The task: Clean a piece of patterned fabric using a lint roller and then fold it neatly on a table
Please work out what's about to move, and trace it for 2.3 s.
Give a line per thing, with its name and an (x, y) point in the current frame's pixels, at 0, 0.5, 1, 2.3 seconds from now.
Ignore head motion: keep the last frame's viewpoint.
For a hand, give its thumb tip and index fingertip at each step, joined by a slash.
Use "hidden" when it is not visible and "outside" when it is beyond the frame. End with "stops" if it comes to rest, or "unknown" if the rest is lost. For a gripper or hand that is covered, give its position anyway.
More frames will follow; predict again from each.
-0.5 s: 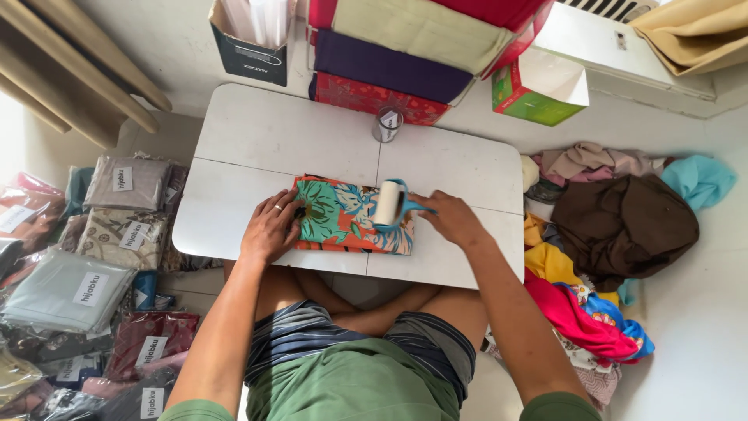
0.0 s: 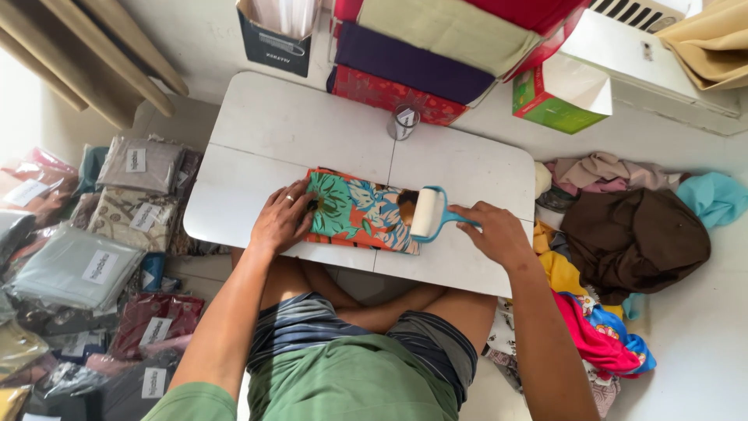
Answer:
blue lint roller: (432, 214) (332, 211) (356, 217) (395, 227)
right hand: (459, 225)/(450, 210) (355, 219)/(345, 202) (381, 225)/(368, 211) (420, 236)/(407, 219)

